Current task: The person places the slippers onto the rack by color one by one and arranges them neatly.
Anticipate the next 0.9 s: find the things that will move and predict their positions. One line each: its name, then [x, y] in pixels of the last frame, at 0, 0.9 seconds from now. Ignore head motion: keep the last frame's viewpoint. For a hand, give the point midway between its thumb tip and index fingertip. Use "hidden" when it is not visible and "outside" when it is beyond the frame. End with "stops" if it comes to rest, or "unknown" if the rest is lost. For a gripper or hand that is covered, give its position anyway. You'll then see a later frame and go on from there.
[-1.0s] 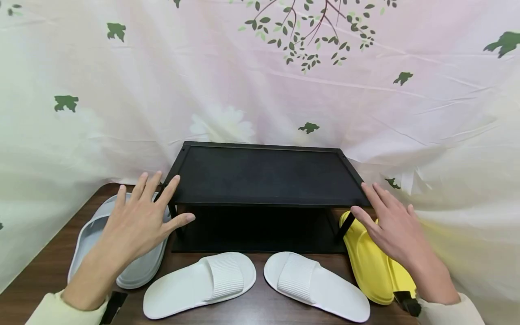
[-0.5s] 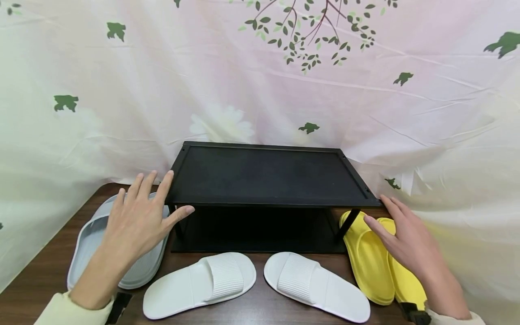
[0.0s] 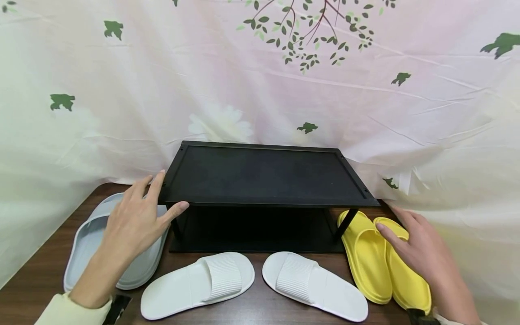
left hand: [175, 186] [165, 189]
right hand: [390, 213] [410, 237]

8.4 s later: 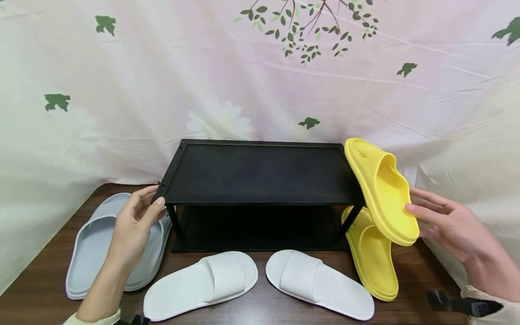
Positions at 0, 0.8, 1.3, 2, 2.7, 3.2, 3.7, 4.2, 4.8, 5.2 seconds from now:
yellow slipper: [382, 190] [361, 177] [351, 172] [335, 172] [332, 172] stops
right hand: [416, 200] [392, 184] [381, 178] [363, 172] [359, 171] [357, 170] [362, 173] [374, 181] [402, 206] [412, 221]

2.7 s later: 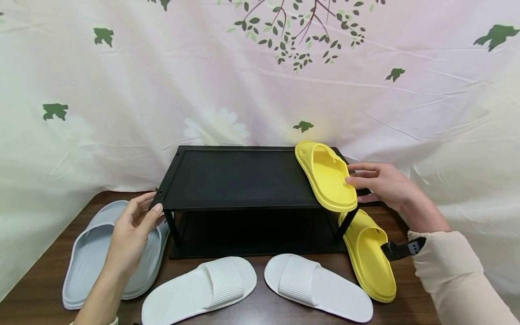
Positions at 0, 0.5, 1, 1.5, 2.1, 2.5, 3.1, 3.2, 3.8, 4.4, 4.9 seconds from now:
right hand: [352, 173] [351, 172] [355, 175] [367, 183] [394, 206] [405, 221] [406, 242] [405, 246] [402, 256] [396, 257] [393, 259]

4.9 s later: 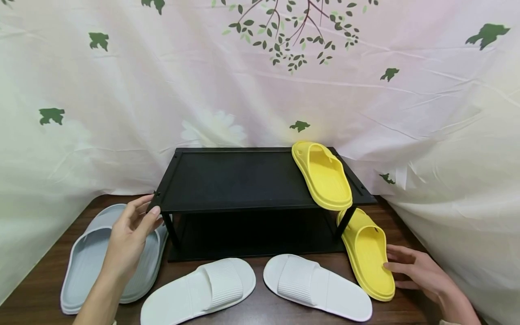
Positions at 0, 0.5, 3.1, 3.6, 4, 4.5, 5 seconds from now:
yellow slipper: [367, 254] [368, 253] [398, 219] [401, 213] [404, 208] [397, 197] [380, 189]
right hand: [391, 257] [391, 257] [426, 226] unknown

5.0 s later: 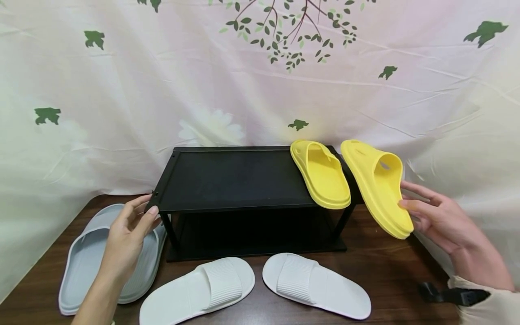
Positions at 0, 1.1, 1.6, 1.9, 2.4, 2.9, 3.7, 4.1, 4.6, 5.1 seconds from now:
yellow slipper: [378, 188] [338, 176] [323, 168] [313, 165] [298, 166] [287, 165] [287, 169] [283, 170] [283, 174] [283, 174]
right hand: [407, 194] [365, 179] [349, 169] [340, 162] [324, 163] [312, 160] stops

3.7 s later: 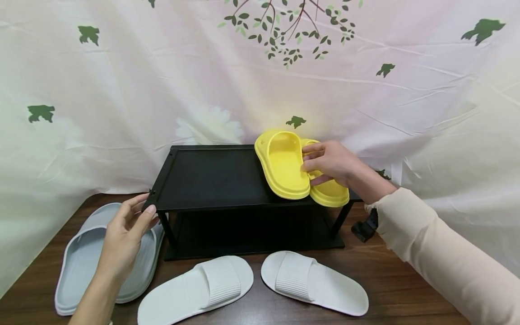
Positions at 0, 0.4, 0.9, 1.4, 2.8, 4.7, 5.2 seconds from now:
right hand: [305, 158] [300, 158] [302, 160] [303, 157] [359, 190] [344, 273] [349, 277]

